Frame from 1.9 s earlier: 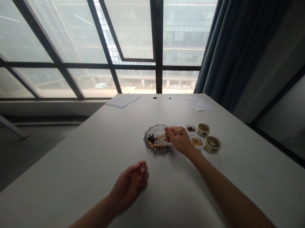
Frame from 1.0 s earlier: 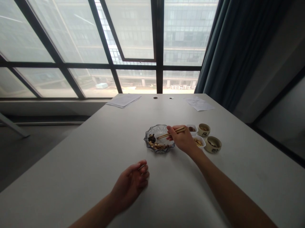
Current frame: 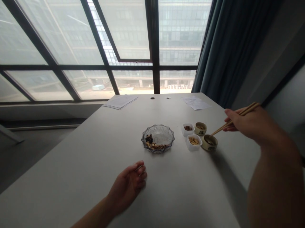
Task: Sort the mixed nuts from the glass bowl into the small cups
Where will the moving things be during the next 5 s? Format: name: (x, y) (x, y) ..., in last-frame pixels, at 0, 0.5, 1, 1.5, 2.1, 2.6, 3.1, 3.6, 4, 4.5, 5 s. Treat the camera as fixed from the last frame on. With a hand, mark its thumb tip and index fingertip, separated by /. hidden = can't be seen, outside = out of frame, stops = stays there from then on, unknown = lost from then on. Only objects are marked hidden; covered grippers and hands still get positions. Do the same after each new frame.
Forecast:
pair of wooden chopsticks: (234, 120) (226, 115) (170, 130) (168, 134) (191, 121) (232, 122) (212, 115) (167, 134) (164, 137) (165, 135) (170, 131)
right hand: (224, 111)/(226, 119) (214, 106)/(215, 115) (166, 120)/(167, 131) (162, 126)/(163, 137) (184, 110)/(184, 122) (221, 113)/(223, 120) (201, 106)/(200, 115) (160, 130)/(163, 140) (157, 134)/(160, 142) (161, 130)/(161, 139) (165, 125)/(167, 134)

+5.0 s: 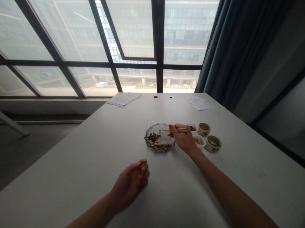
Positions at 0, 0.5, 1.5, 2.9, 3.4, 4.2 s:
pair of wooden chopsticks: (173, 130) (172, 133) (236, 118) (170, 134) (186, 124) (219, 125)
small brown nut: hidden hidden hidden (157, 136) (165, 129) (199, 141)
right hand: (169, 124)/(170, 134) (169, 126)/(171, 136) (222, 104)/(221, 118) (165, 129)/(168, 140) (179, 117)/(180, 127) (209, 117)/(211, 123)

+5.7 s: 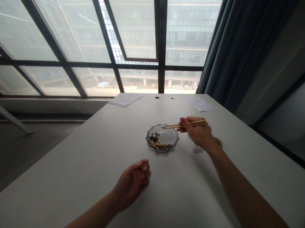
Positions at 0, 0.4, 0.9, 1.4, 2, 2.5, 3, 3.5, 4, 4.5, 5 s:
pair of wooden chopsticks: (185, 125) (228, 124) (223, 118) (174, 133) (173, 134) (173, 136) (228, 113) (235, 127) (226, 128) (234, 124) (184, 127)
right hand: (179, 118)/(179, 126) (215, 117)/(217, 123) (210, 111)/(211, 117) (170, 127)/(171, 136) (171, 128)/(172, 139) (172, 129)/(171, 139) (222, 100)/(213, 113) (225, 117)/(228, 124) (216, 120)/(219, 126) (222, 116)/(225, 125) (180, 118)/(179, 128)

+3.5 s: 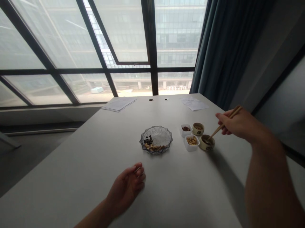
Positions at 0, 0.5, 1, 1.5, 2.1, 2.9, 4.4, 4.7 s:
pair of wooden chopsticks: (224, 124) (216, 125) (223, 121) (176, 127) (167, 135) (166, 136) hidden hidden
right hand: (215, 115)/(218, 121) (207, 119)/(210, 123) (212, 114)/(215, 123) (171, 120)/(171, 129) (163, 129)/(165, 137) (162, 129)/(162, 138) unknown

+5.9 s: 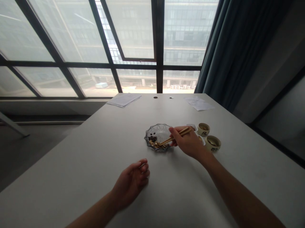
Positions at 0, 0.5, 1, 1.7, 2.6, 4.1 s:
pair of wooden chopsticks: (175, 137) (210, 117) (211, 119) (171, 134) (169, 136) (176, 132)
right hand: (169, 128)/(171, 140) (203, 106)/(203, 117) (205, 108)/(205, 117) (167, 131)/(167, 139) (165, 134)/(165, 140) (172, 127)/(172, 134)

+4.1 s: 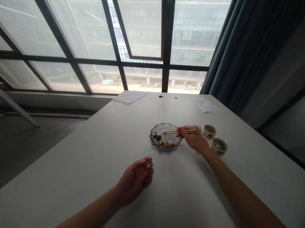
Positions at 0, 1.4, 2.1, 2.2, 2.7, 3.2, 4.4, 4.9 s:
pair of wooden chopsticks: (181, 132) (184, 132) (186, 131) (190, 129) (274, 119) (251, 122) (172, 135) (174, 134)
small dark nut: hidden hidden (165, 132) (167, 129) (219, 123) hidden hidden hidden
right hand: (178, 127)/(177, 134) (181, 124)/(180, 132) (189, 122)/(184, 131) (194, 118)/(187, 128) (288, 100)/(270, 115) (237, 109)/(237, 120) (168, 131)/(170, 141) (173, 127)/(171, 136)

